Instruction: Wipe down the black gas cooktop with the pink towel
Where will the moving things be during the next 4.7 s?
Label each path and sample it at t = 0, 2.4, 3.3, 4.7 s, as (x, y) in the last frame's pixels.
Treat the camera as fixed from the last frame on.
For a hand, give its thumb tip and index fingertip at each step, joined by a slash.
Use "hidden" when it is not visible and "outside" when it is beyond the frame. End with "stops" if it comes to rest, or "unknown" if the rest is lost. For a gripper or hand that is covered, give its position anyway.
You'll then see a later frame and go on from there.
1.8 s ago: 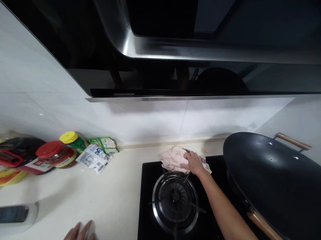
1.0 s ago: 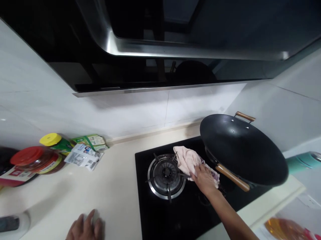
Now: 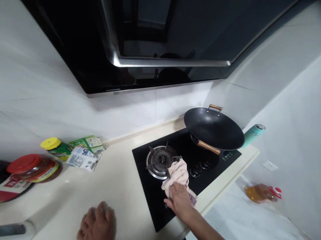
pink towel: (179, 179) (205, 173) hidden (185, 164)
left hand: (108, 208)/(102, 204) (112, 210)/(103, 206) (113, 210)/(104, 207) (111, 215)/(102, 212)
right hand: (166, 199)/(169, 190) (191, 156)/(187, 155) unknown

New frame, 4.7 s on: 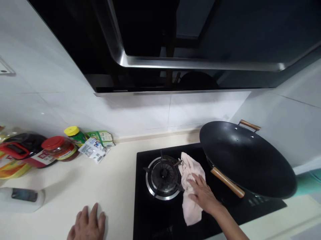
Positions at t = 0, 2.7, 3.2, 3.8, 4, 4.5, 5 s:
pink towel: (191, 187) (252, 202) (204, 228) (235, 220) (216, 231) (246, 223) hidden
right hand: (192, 193)/(187, 179) (250, 195)/(251, 189) outside/(192, 225) (242, 220)/(238, 209) (215, 229)/(209, 215) (245, 204)/(241, 197) unknown

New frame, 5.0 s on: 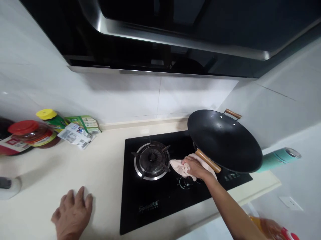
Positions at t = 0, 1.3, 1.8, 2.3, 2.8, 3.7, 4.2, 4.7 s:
pink towel: hidden (145, 205) (134, 207) (180, 204) (189, 205) (158, 202) (166, 188) (171, 168)

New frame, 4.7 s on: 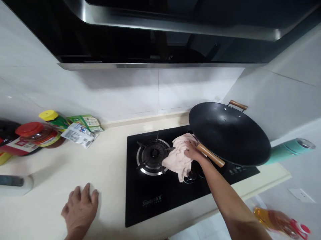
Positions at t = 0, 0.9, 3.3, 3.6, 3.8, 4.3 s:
pink towel: (174, 163) (179, 138) hidden hidden (188, 152) (177, 187)

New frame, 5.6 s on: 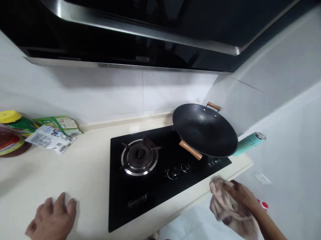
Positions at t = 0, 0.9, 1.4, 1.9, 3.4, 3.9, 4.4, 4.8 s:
pink towel: (230, 207) (179, 194) (197, 172) (176, 158) (148, 136) (119, 145) (74, 186) (78, 165)
left hand: (69, 200)/(65, 192) (70, 200)/(65, 194) (70, 200)/(65, 195) (70, 201)/(64, 196) (70, 210)/(64, 203) (69, 210)/(64, 203) (67, 213)/(67, 202) (55, 219)/(58, 207)
right hand: (227, 180)/(229, 178) (179, 202)/(176, 193) (198, 162)/(199, 158) (174, 161)/(170, 159) (147, 130)/(150, 127) (104, 152)/(103, 147) (78, 176)/(74, 172) (79, 175)/(78, 161)

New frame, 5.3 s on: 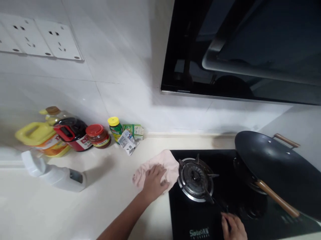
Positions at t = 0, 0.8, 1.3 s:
pink towel: (158, 170) (160, 206) (153, 182)
left hand: (165, 182)/(165, 172) (179, 230)/(178, 206) (166, 178)/(167, 172)

